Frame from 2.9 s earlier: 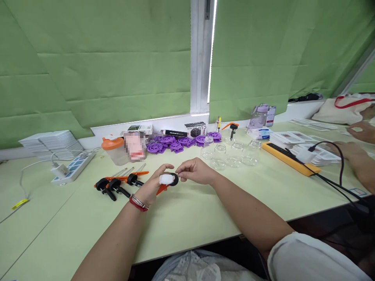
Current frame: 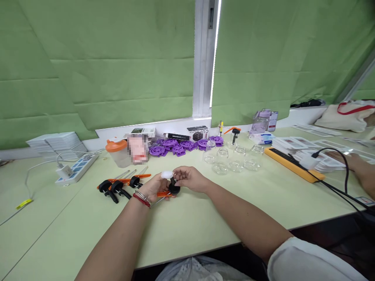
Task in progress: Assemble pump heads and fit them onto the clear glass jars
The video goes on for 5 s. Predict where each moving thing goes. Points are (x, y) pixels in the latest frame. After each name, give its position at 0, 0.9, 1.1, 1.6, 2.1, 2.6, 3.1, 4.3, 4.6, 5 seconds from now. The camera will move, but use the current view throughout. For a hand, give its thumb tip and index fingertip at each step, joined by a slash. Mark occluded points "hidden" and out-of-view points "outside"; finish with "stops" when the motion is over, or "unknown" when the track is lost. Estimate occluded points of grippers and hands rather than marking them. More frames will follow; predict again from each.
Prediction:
black pump head with orange lever: (173, 188) (173, 188) (173, 188) (173, 187) (174, 187) (174, 188) (173, 188) (173, 182) (172, 167) (173, 170)
left hand: (173, 175)/(178, 182) (173, 174)/(178, 180) (172, 175)/(178, 180) (174, 174)/(179, 178) (173, 174)/(178, 178) (173, 174)/(178, 177) (174, 175)/(179, 179) (171, 170)/(176, 174) (185, 185)/(172, 158) (174, 178)/(173, 162)
right hand: (175, 187)/(174, 178) (176, 186)/(176, 179) (175, 187)/(175, 179) (174, 186)/(176, 179) (174, 186)/(177, 180) (175, 186)/(176, 180) (174, 187)/(176, 181) (175, 177)/(177, 175) (177, 172)/(175, 181) (184, 175)/(184, 178)

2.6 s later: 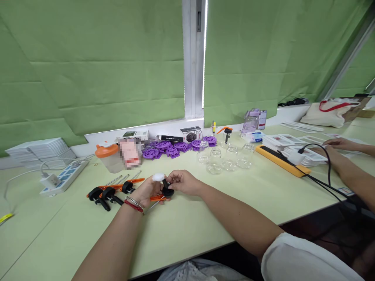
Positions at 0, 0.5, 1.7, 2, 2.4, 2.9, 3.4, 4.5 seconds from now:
black pump head with orange lever: (168, 191) (167, 192) (166, 185) (165, 170) (166, 173) (166, 178) stops
left hand: (166, 177)/(172, 180) (167, 178)/(172, 182) (164, 174)/(170, 176) (179, 188)/(165, 161) (168, 181)/(166, 165) (167, 183)/(168, 170) (170, 185)/(162, 168) (165, 187)/(167, 172)
right hand: (168, 189)/(169, 183) (168, 190)/(170, 184) (168, 180)/(171, 178) (169, 175)/(168, 184) (178, 177)/(179, 180) (175, 181)/(174, 180) (175, 180)/(173, 178) (205, 167)/(218, 153)

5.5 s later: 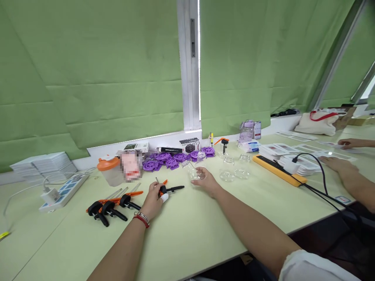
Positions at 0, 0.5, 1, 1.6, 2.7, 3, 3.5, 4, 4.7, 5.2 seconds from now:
black pump head with orange lever: (164, 190) (157, 188) (163, 187) (166, 190) (166, 194) (166, 194) (164, 194) stops
clear glass jar: (193, 172) (193, 180) (185, 185) (183, 187) (181, 189) stops
left hand: (167, 193)/(166, 185) (162, 190)/(159, 183) (168, 192)/(164, 184) (165, 187)/(164, 185) (166, 186)/(168, 195) (165, 186)/(166, 195) (164, 185)/(165, 195) stops
right hand: (191, 181)/(196, 169) (196, 172)/(199, 169) (190, 175)/(192, 174) (189, 177)/(190, 174) (187, 181)/(187, 176) (186, 179)/(185, 176) (187, 183)/(185, 174) (188, 188)/(183, 174) (188, 186)/(184, 177) (189, 186)/(184, 179)

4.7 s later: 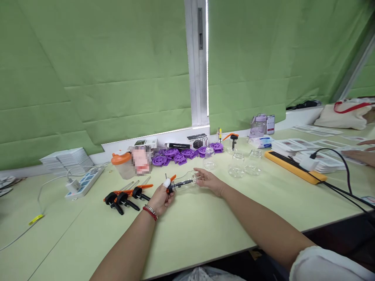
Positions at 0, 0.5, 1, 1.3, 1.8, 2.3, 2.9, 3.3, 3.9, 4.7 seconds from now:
right hand: (196, 180)/(192, 172) (197, 181)/(192, 173) (197, 181)/(194, 176) (196, 175)/(194, 177) (197, 173)/(195, 183) (196, 174)/(196, 183) (196, 177)/(191, 175) (195, 175)/(192, 178) stops

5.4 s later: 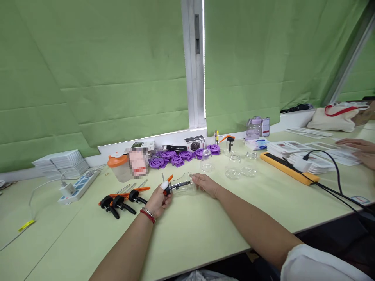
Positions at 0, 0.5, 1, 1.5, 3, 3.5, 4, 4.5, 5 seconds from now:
black pump head with orange lever: (168, 189) (170, 189) (177, 174) (184, 162) (182, 153) stops
black pump head with orange lever: (134, 195) (134, 195) (134, 195) (134, 195) (160, 199) (157, 191) (161, 191) (165, 192) (170, 192)
clear glass jar: (185, 184) (185, 185) (184, 183) (186, 177) (184, 167) stops
clear glass jar: (206, 161) (206, 161) (206, 161) (206, 161) (202, 164) (192, 176) (190, 182) (186, 186) (187, 185)
right hand: (192, 178)/(189, 180) (191, 176)/(191, 182) (191, 178)/(189, 168) (182, 182)/(189, 169) (197, 172)/(204, 159) (197, 178)/(197, 169) (193, 179)/(193, 174) (193, 180)/(191, 175) (192, 181)/(190, 176)

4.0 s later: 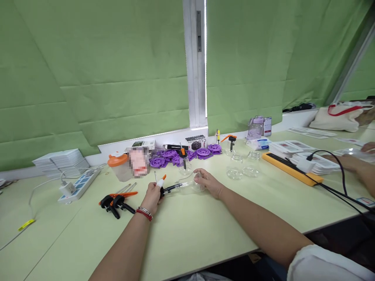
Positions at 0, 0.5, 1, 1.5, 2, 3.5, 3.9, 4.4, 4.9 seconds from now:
black pump head with orange lever: (162, 192) (166, 192) (171, 192) (173, 193) (171, 192) stops
clear glass jar: (191, 183) (187, 186) stops
right hand: (194, 179)/(194, 174) (194, 181)/(192, 175) (194, 181)/(191, 176) (192, 181)/(191, 178) (194, 175)/(190, 180) (193, 178)/(192, 183) (194, 181)/(193, 182) (194, 175)/(192, 181) (194, 175)/(195, 185)

